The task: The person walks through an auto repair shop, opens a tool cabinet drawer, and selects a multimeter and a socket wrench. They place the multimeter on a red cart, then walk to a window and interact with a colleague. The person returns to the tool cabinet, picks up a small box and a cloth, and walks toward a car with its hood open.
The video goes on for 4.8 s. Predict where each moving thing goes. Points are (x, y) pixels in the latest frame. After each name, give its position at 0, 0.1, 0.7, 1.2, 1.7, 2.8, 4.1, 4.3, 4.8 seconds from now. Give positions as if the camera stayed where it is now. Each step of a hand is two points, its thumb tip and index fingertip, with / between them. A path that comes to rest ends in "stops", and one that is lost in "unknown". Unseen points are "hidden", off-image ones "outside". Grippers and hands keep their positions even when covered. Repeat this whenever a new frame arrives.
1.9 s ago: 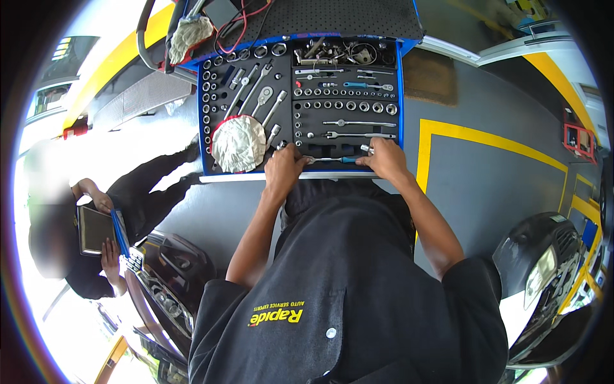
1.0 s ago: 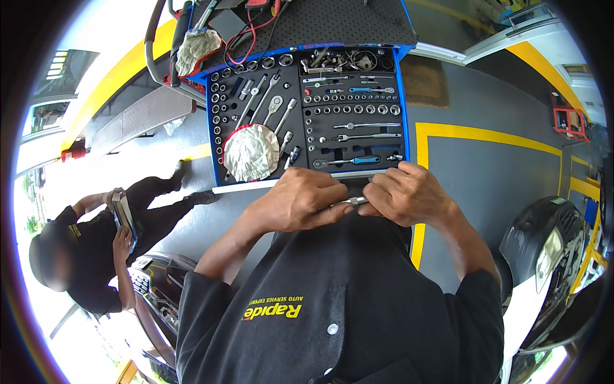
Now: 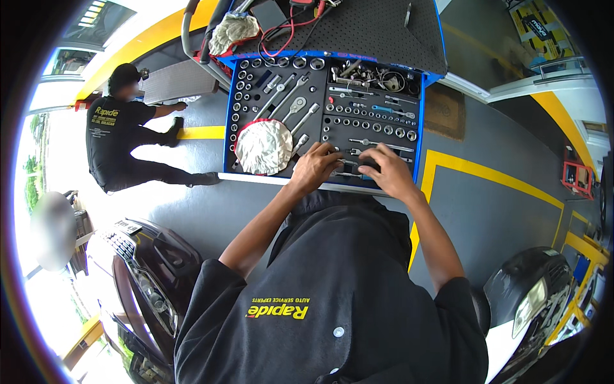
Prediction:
metal socket extension: hidden hidden hidden hidden hidden outside (311, 176) (291, 170) (307, 167)
left hand: (339, 167)/(340, 159) (338, 167)/(341, 159) (335, 167)/(336, 162) (335, 164)/(338, 156) (318, 139)/(315, 135) outside (315, 161)/(325, 179) (287, 148)/(304, 154) (305, 162)/(319, 168)
right hand: (367, 169)/(369, 160) (356, 171)/(359, 161) (353, 168)/(353, 161) (351, 164)/(353, 154) (330, 123)/(332, 118) (368, 143)/(372, 135) (546, 158)/(532, 150) (409, 147)/(404, 128) (386, 168)/(388, 164)

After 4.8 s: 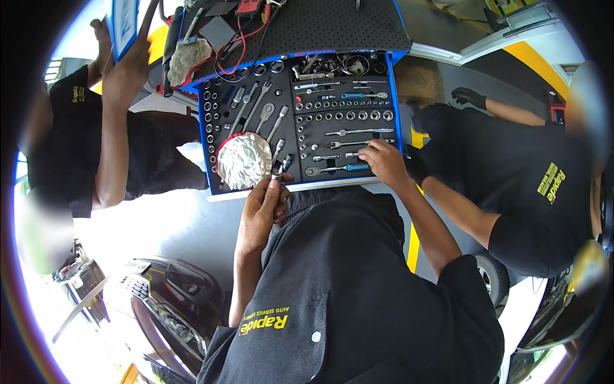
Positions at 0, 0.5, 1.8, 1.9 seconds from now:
metal socket extension: (276, 182) (299, 194) (261, 114) (260, 112)
left hand: (272, 179)/(289, 180) (300, 197)/(309, 192) (256, 167)/(243, 153) (261, 170)/(245, 154)
right hand: (362, 159)/(363, 154) (349, 159)/(360, 147) (257, 118)/(257, 118) (249, 117)/(249, 115)

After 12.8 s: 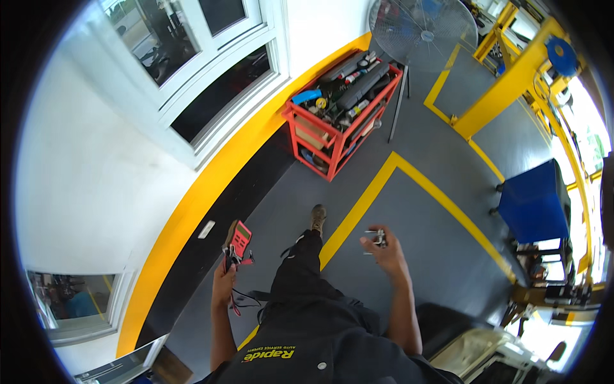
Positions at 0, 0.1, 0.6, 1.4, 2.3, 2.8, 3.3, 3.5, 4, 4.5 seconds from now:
red multimeter with leads: (240, 238) (244, 222) (353, 62) (360, 41) stops
three-jaw metal filter wrench: (377, 240) (374, 230) (403, 127) (374, 68) (353, 113) (355, 114) (361, 97) (362, 95) (351, 109) (350, 115)
blue plastic bottle: (307, 97) (307, 97) (307, 97) (307, 97) (309, 87) (320, 77) stops
left hand: (234, 272)/(235, 268) (240, 250)/(241, 245) (339, 85)/(341, 82) (322, 103)/(314, 100) (307, 99)/(296, 96) (350, 132)/(348, 132) (359, 107)/(356, 104) (355, 120)/(352, 117) (374, 119)/(370, 120) (370, 122)/(369, 124)
right hand: (366, 243)/(373, 235) (360, 226)/(367, 219) (390, 125)/(394, 126) (373, 72)/(367, 70) (362, 115)/(349, 108) (361, 115)/(352, 112) (365, 98)/(361, 95) (366, 96)/(362, 93) (355, 109)/(352, 108) (357, 114)/(353, 113)

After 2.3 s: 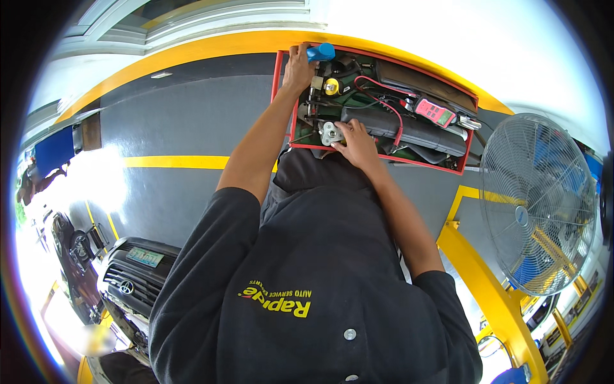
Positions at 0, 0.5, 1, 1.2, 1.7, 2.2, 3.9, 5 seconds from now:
three-jaw metal filter wrench: (330, 133) (333, 137) (360, 135) (361, 137) (332, 129) (336, 127) hidden hidden
blue plastic bottle: (321, 53) (341, 61) (341, 61) (341, 61) (341, 61) (341, 61) (341, 61) hidden
left hand: (315, 59)/(307, 44) (302, 142)/(302, 138) (344, 139)/(345, 132) (321, 142)/(325, 135) (340, 165)/(340, 159) (339, 158)/(338, 157) (209, 240)/(209, 234) (172, 234)/(176, 233)
right hand: (334, 148)/(336, 125) (336, 144)/(334, 131) (363, 141)/(363, 135) (362, 143)/(363, 137) (335, 135)/(334, 131) (343, 136)/(341, 130) (206, 218)/(204, 210) (95, 161)/(96, 157)

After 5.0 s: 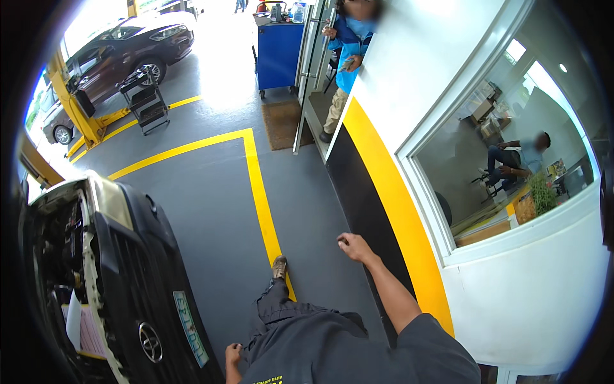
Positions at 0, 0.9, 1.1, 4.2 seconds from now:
left hand: (240, 344)/(239, 344) (246, 178)/(246, 182) (249, 162)/(249, 166) outside
right hand: (340, 243)/(340, 237) (349, 204)/(350, 206) (349, 173)/(350, 175) outside

